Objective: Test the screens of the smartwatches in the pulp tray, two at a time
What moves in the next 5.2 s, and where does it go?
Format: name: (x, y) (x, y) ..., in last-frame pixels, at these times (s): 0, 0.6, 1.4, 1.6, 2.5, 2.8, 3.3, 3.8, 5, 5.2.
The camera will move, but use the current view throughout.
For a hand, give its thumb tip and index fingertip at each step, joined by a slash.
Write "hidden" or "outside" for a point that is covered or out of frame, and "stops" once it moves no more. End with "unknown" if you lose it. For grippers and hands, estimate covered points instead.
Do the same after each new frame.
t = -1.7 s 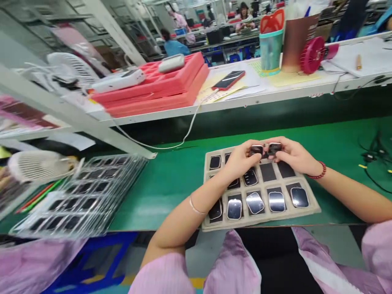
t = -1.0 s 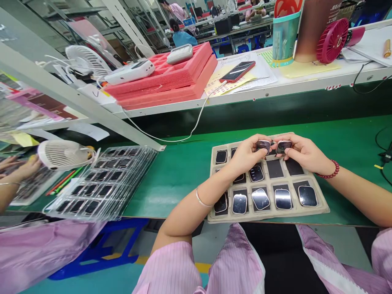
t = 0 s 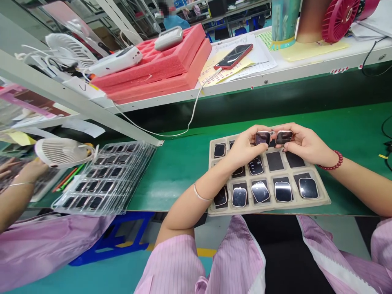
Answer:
left hand: (268, 147)/(271, 133) (258, 144)/(268, 129) (265, 141)/(267, 130) (266, 144)/(269, 131) (272, 139)/(268, 134) (271, 136)/(269, 135) (267, 141)/(268, 133) (267, 143)/(270, 131) (267, 135)/(272, 131) (268, 139)/(274, 130)
right hand: (282, 147)/(272, 133) (284, 147)/(271, 133) (279, 144)/(271, 135) (280, 145)/(272, 135) (278, 143)/(272, 135) (279, 140)/(273, 136) (278, 146)/(272, 133) (280, 149)/(272, 134) (277, 146)/(279, 144) (277, 148)/(278, 142)

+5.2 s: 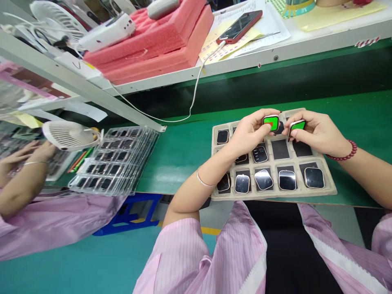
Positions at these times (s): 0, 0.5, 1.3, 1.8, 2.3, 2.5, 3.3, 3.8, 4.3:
square smartwatch body: (271, 123) (271, 124) (268, 123) (268, 123) (267, 121) (266, 116) (272, 124) stops
square smartwatch body: (297, 127) (294, 127) (292, 125) (292, 125) (293, 123) (296, 119) (300, 120) (298, 124) (297, 123)
left hand: (275, 125)/(281, 115) (276, 131)/(282, 115) (270, 131)/(278, 115) (267, 133)/(277, 115) (272, 134)/(274, 109) (274, 128)/(273, 107) (274, 134)/(278, 115) (275, 133)/(280, 117) (275, 134)/(281, 118)
right hand: (284, 135)/(285, 129) (286, 140)/(282, 124) (287, 137)/(281, 119) (287, 137)/(282, 118) (287, 136)/(286, 115) (290, 129)/(287, 109) (288, 132)/(287, 116) (287, 134)/(286, 122) (288, 134)/(286, 121)

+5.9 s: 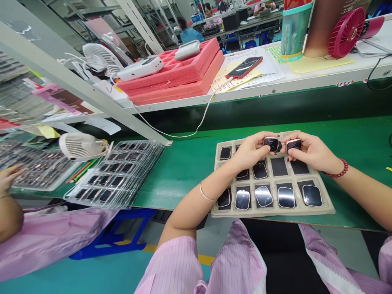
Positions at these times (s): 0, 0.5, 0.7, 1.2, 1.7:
square smartwatch body: (271, 145) (270, 143) (269, 142) (277, 245) (267, 138)
square smartwatch body: (294, 145) (293, 146) (292, 144) (289, 144) (300, 258)
left hand: (272, 150)/(278, 138) (268, 154)/(274, 135) (269, 159)/(275, 137) (252, 245)/(291, 243) (269, 147)/(272, 132)
right hand: (285, 154)/(282, 144) (288, 156)/(281, 143) (288, 156)/(281, 143) (295, 138)/(278, 135) unknown

